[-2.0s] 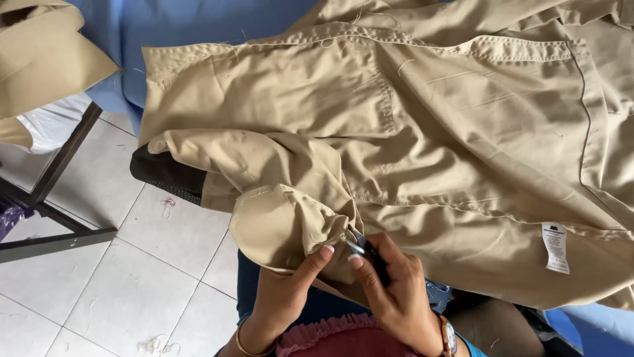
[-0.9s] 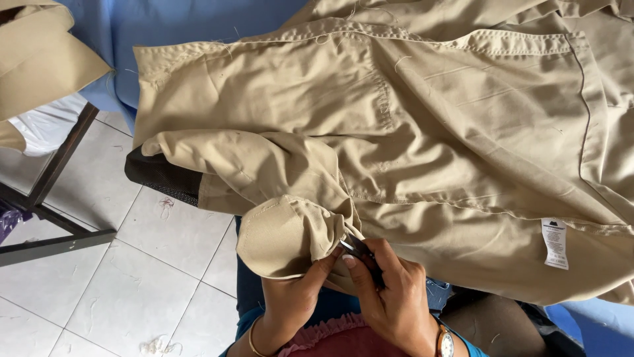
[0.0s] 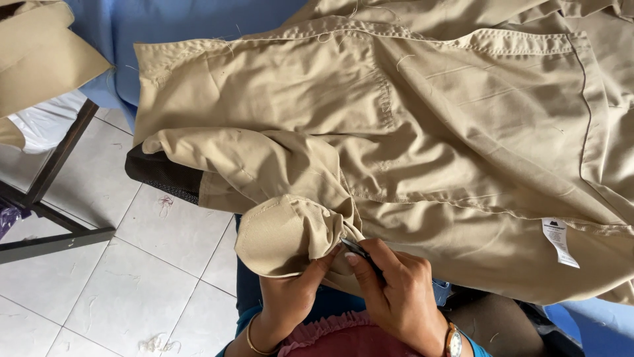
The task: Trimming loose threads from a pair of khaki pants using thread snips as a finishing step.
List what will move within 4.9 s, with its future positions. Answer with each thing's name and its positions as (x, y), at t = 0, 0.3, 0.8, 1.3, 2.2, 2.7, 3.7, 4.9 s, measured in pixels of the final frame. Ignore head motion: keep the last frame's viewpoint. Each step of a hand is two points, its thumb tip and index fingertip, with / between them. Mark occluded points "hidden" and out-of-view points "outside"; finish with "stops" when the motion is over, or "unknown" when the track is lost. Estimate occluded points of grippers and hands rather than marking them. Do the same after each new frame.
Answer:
black thread snips on a lanyard: (363, 256) (390, 255) (383, 253) (369, 250) (367, 248) (362, 250) (361, 249) (379, 282)
left hand: (337, 249)/(327, 224) (335, 253)/(325, 225) (278, 254)/(279, 244) (329, 284)/(333, 253) (321, 262)/(324, 243) (321, 264)/(326, 246) (319, 261)/(325, 249) (323, 262)/(328, 244)
right hand: (354, 258)/(356, 255) (357, 255)/(362, 229) (358, 259)/(380, 273) (348, 259)/(352, 264) (362, 257)/(361, 250) (353, 256)/(358, 246) (353, 254)/(360, 239) (354, 262)/(338, 247)

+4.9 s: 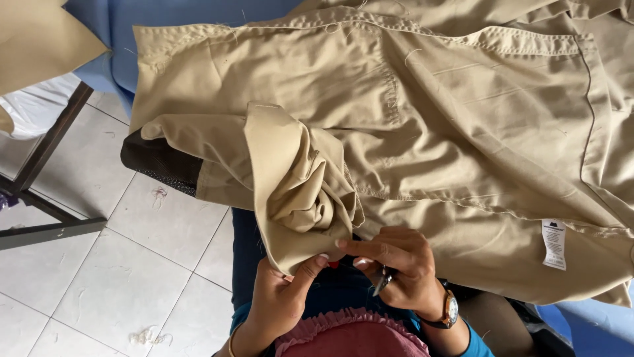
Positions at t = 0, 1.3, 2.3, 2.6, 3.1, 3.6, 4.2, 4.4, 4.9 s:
khaki garment: (416, 151) (419, 155) (420, 150) (420, 150) (421, 150) (414, 151) (411, 149) (412, 154) (404, 160)
black thread snips on a lanyard: (382, 280) (378, 224) (373, 240) (366, 241) (404, 242) (420, 232) (423, 226) stops
left hand: (324, 259)/(330, 241) (303, 242)/(286, 276) (319, 244)/(324, 255) (321, 245)/(325, 256) (315, 246)/(315, 266) (61, 271)/(91, 279) (155, 259)/(163, 258) (187, 261)/(188, 242) (263, 232)/(254, 229)
right hand: (357, 259)/(342, 244) (353, 220)/(353, 228) (359, 252)/(373, 224) (355, 251)/(374, 229) (389, 262)/(384, 245) (398, 230)/(381, 236) (393, 222)/(386, 223) stops

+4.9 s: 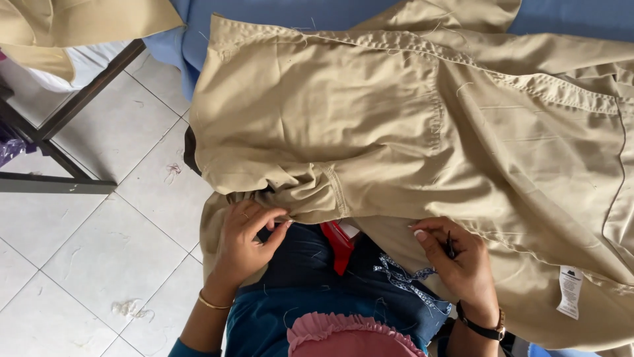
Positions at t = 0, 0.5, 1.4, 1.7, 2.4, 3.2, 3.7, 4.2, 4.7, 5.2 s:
black thread snips on a lanyard: (450, 245) (446, 239) (446, 241) (445, 241) (390, 272) (351, 233) (355, 239) (354, 243) (332, 251) (325, 247)
left hand: (290, 221)/(283, 216) (283, 233)/(275, 223) (305, 260)/(296, 255) (311, 241)/(309, 234) (306, 243)/(304, 235) (309, 238)/(305, 233) (310, 242)/(306, 240) (299, 241)/(300, 238) (299, 244)/(302, 243) (302, 247)/(304, 248)
right hand: (420, 234)/(412, 231) (416, 228)/(413, 231) (417, 228)/(416, 227) (417, 230)/(416, 228) (365, 258)/(356, 250) (329, 226)/(342, 266) (327, 234)/(336, 254) (330, 233)/(325, 243) (321, 258)/(324, 245) (322, 254)/(331, 244)

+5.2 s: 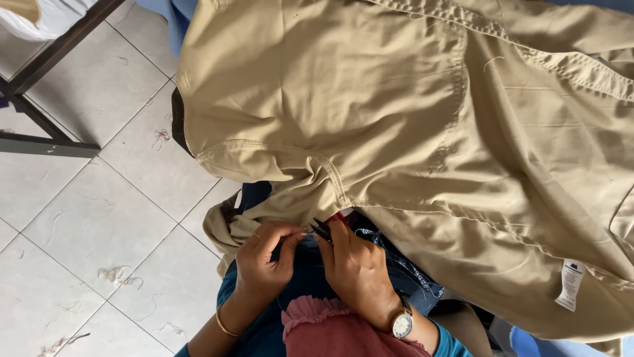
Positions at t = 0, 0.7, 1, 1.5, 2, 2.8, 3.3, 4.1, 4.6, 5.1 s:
khaki garment: (452, 162) (450, 162) (447, 161) (450, 162) (449, 163) (451, 160) (453, 161) (462, 145) (465, 140) (444, 151)
black thread snips on a lanyard: (323, 232) (306, 246) (306, 243) (330, 230) (332, 230) (307, 239) (305, 240) (489, 266) (542, 308) (467, 172)
left hand: (300, 231)/(301, 233) (275, 229)/(277, 228) (276, 230)/(277, 230) (294, 234)/(291, 222) (288, 231)/(290, 230) (288, 235)/(289, 236) (289, 235)/(291, 235) (272, 206)/(271, 196) (445, 283)/(429, 279) (384, 236)/(392, 234)
right hand: (319, 239)/(330, 229) (301, 254)/(315, 252) (301, 252)/(315, 250) (307, 227)/(324, 246) (309, 225)/(324, 245) (304, 245)/(320, 251) (303, 246)/(319, 251) (466, 252)/(470, 217) (512, 285)/(507, 274) (456, 165)/(469, 170)

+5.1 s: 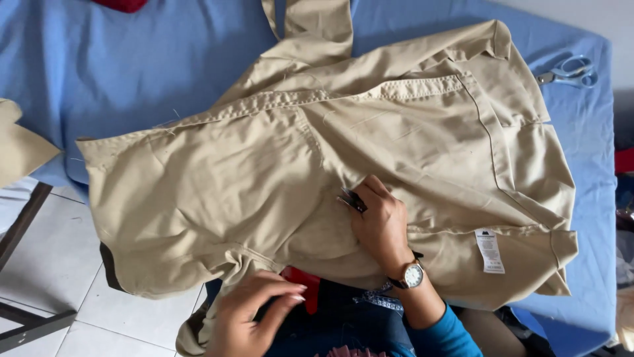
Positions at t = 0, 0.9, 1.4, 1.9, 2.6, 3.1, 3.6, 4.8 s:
khaki garment: (327, 193) (326, 183) (353, 192) (375, 200) (370, 193) (377, 189) (379, 194) (366, 197)
black thread snips on a lanyard: (353, 201) (508, 160) (585, 171) outside (590, 232) (598, 228) hidden (360, 128)
right hand: (341, 201)/(353, 199) (485, 164)/(507, 179) unknown

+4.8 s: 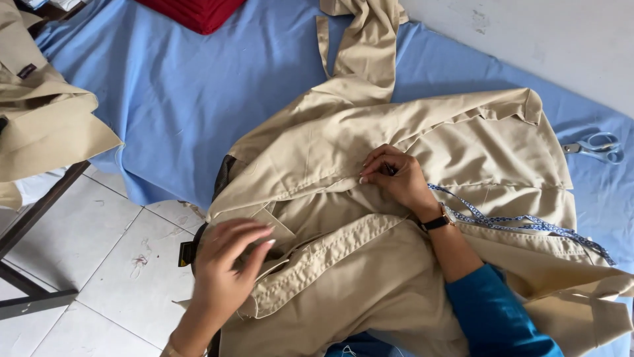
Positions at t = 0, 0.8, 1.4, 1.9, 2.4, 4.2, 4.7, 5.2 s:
khaki garment: (386, 233) (391, 222) (388, 227) (384, 220) (388, 222) (377, 211) (377, 210) (398, 208)
black thread snips on a lanyard: (389, 169) (403, 170) (414, 171) (410, 176) (426, 160) (547, 116) (548, 124) (583, 106)
left hand: (271, 244)/(270, 229) (344, 176)/(344, 173) (335, 237)/(331, 245) (255, 184)/(237, 165) (145, 214)/(159, 219) unknown
right hand: (361, 178)/(364, 175) outside/(336, 344) (394, 187)/(407, 197) (389, 186)/(387, 177) (409, 169)/(409, 170) (529, 118)/(530, 125) (532, 130)/(547, 109) (567, 101)/(560, 105)

